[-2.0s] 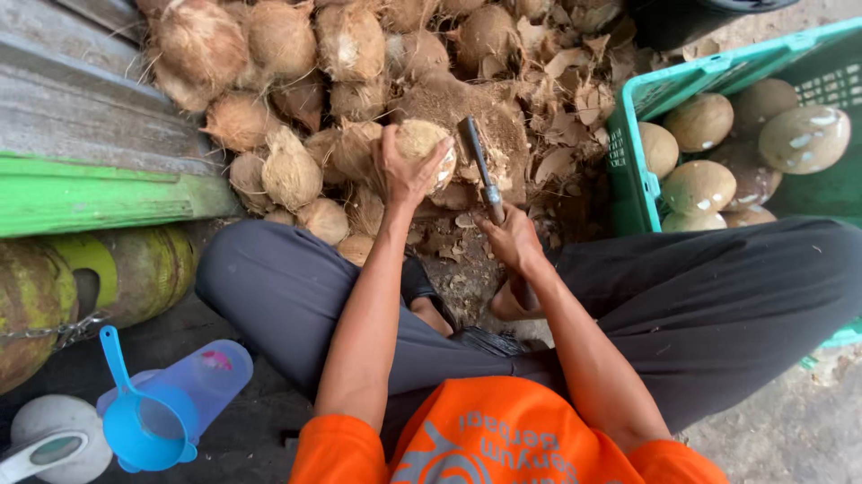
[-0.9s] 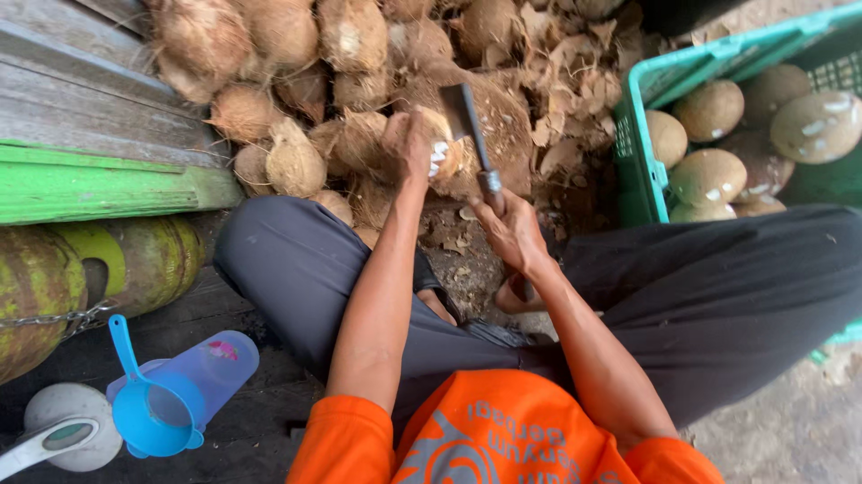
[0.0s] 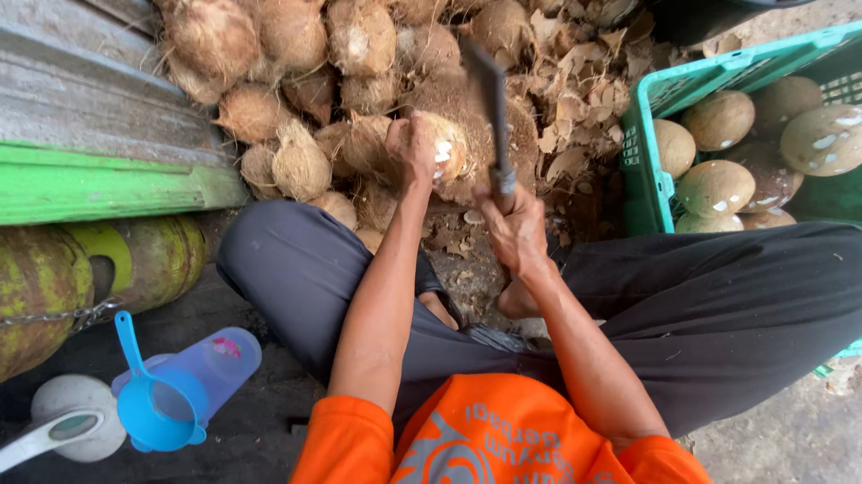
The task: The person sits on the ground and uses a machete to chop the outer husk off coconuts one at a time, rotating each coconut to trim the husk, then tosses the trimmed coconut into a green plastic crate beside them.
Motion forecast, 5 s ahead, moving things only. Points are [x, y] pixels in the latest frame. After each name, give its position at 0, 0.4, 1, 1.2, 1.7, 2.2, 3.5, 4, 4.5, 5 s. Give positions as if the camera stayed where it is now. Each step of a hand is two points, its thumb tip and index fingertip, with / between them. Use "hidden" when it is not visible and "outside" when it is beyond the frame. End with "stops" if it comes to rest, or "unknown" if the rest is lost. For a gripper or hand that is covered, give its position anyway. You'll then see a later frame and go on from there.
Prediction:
machete with wooden handle: [502, 172] [485, 186] [499, 180] [503, 172] [518, 168] [494, 183] [521, 160] [495, 186] [481, 181] [486, 176]
left hand: [417, 124]/[416, 122] [412, 118]/[417, 125] [424, 110]/[420, 122] [430, 115]/[415, 119] [433, 107]/[431, 101] [419, 106]/[422, 125] [414, 118]/[420, 127] [415, 121]/[416, 127] [418, 125]/[418, 133] [445, 132]/[421, 122]

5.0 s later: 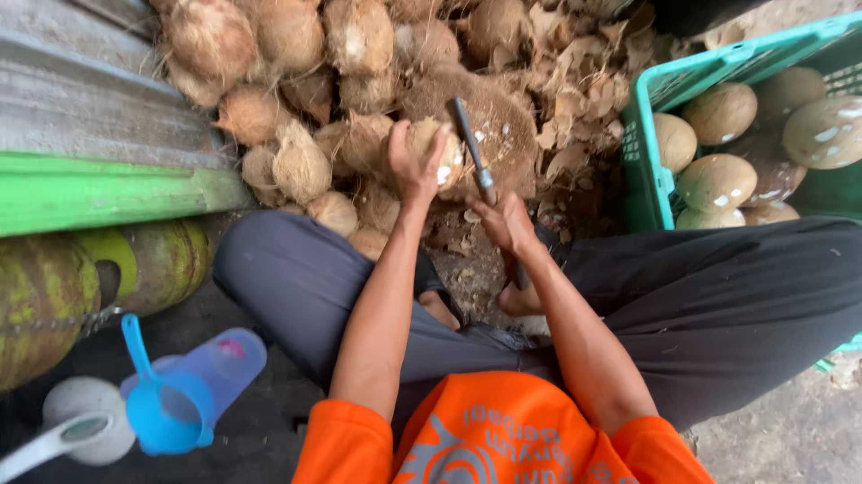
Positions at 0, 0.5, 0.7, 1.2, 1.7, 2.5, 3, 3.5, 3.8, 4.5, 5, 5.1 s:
machete with wooden handle: [483, 176] [482, 190] [490, 182] [496, 190] [489, 186] [499, 181] [481, 181] [488, 176] [480, 181] [482, 190] [515, 163] [486, 184]
left hand: [441, 134]/[418, 125] [430, 132]/[398, 123] [437, 128]/[418, 116] [420, 118]/[416, 121] [420, 125]/[420, 127] [421, 107]/[409, 115] [414, 111]/[422, 126] [408, 110]/[417, 126] [408, 118]/[416, 131] [426, 130]/[408, 121] [409, 114]/[410, 121] [409, 113]/[411, 125]
right hand: [466, 204]/[478, 218] [463, 213]/[482, 226] [475, 204]/[489, 221] [481, 204]/[495, 229] [482, 204]/[488, 220] [474, 195]/[482, 211] [468, 200]/[476, 219] [471, 198]/[472, 209] [470, 202]/[480, 206] [466, 207]/[480, 221] [482, 188]/[486, 209] [464, 200]/[476, 222]

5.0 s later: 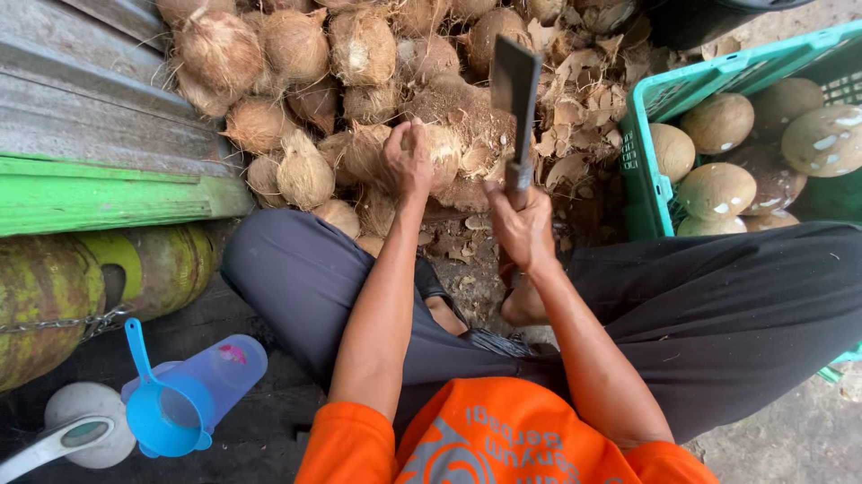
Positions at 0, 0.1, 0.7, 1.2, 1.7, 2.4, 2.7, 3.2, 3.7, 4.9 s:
machete with wooden handle: [519, 168] [490, 189] [486, 186] [489, 184] [511, 174] [492, 186] [485, 185] [489, 192] [494, 192] [484, 189]
left hand: [415, 120]/[416, 128] [415, 120]/[417, 132] [416, 123]/[415, 129] [425, 127]/[417, 130] [418, 119]/[426, 126] [423, 126]/[426, 135] [423, 129]/[429, 131] [419, 129]/[425, 140] [409, 128]/[419, 138] [432, 130]/[427, 138]
right hand: [487, 192]/[490, 213] [469, 204]/[480, 225] [470, 205]/[474, 211] [474, 208]/[483, 223] [486, 198]/[493, 216] [471, 206]/[481, 220] [472, 207]/[479, 223] [477, 213]/[489, 230] [478, 208]/[494, 228] [481, 205]/[482, 219]

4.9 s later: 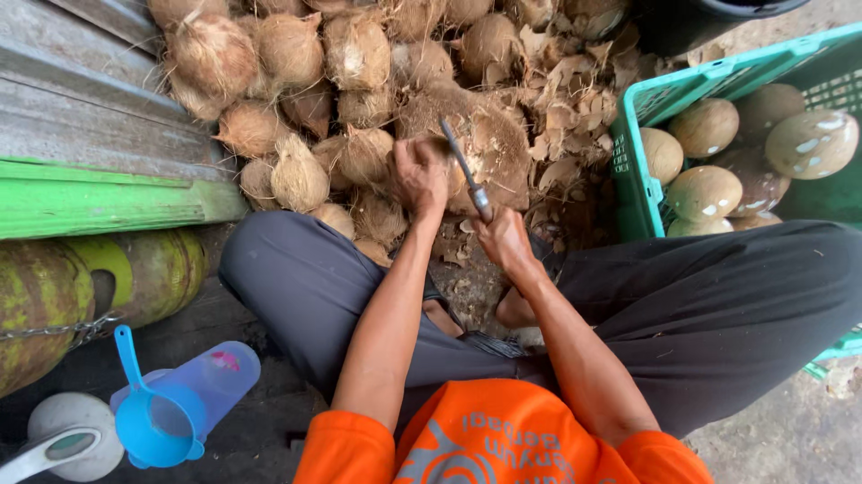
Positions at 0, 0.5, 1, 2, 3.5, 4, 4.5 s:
machete with wooden handle: [478, 195] [490, 195] [484, 213] [483, 201] [483, 197] [469, 196] [473, 202]
right hand: [476, 210]/[476, 224] [473, 215]/[487, 231] [473, 229]/[482, 243] [467, 220]/[477, 236] [460, 209]/[479, 234] [458, 214]/[470, 229] [465, 219]/[483, 238]

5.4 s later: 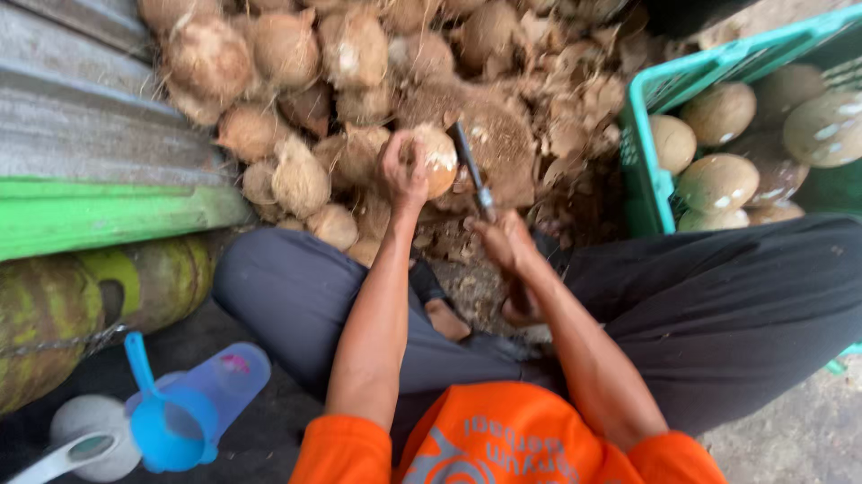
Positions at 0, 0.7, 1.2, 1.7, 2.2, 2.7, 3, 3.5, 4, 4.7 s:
machete with wooden handle: [483, 196] [491, 182] [482, 197] [478, 204] [489, 194] [483, 193] [485, 208] [487, 204] [498, 213] [481, 201]
partly trimmed coconut with white spots: [424, 161] [419, 166] [423, 170] [423, 177] [414, 174] [422, 173] [422, 184] [428, 180] [435, 189] [426, 177]
left hand: [418, 141]/[413, 136] [419, 133]/[404, 135] [419, 145]/[404, 140] [418, 154]/[402, 149] [405, 142]/[374, 154] [412, 142]/[396, 157] [417, 151]/[394, 160] [421, 149]/[401, 166] [430, 152]/[411, 168] [427, 151]/[408, 162]
right hand: [465, 221]/[483, 236] [475, 204]/[485, 221] [467, 224]/[478, 238] [468, 225]/[474, 236] [478, 220]/[485, 232] [472, 216]/[478, 228] [472, 221]/[486, 222] [477, 228]/[487, 239] [486, 233]/[497, 247] [471, 221]/[482, 237]

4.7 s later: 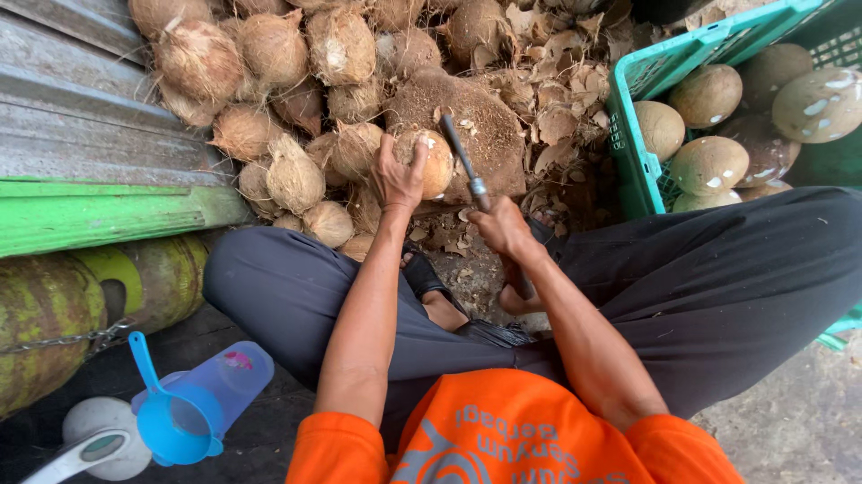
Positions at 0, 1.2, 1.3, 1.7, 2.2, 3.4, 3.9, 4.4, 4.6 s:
machete with wooden handle: [477, 186] [489, 174] [474, 190] [494, 170] [509, 187] [483, 189] [470, 192] [475, 199] [478, 189]
left hand: [420, 137]/[402, 150] [410, 138]/[399, 145] [411, 135]/[401, 151] [416, 144]/[405, 148] [420, 151]/[390, 159] [411, 139]/[407, 131] [409, 147]/[411, 143] stops
right hand: [467, 206]/[479, 222] [467, 198]/[473, 209] [463, 209]/[469, 220] [474, 198]/[489, 217] [497, 206]/[501, 215] [465, 208]/[475, 224] [468, 222]/[480, 236] [463, 220]/[480, 239] [473, 224]/[491, 241]

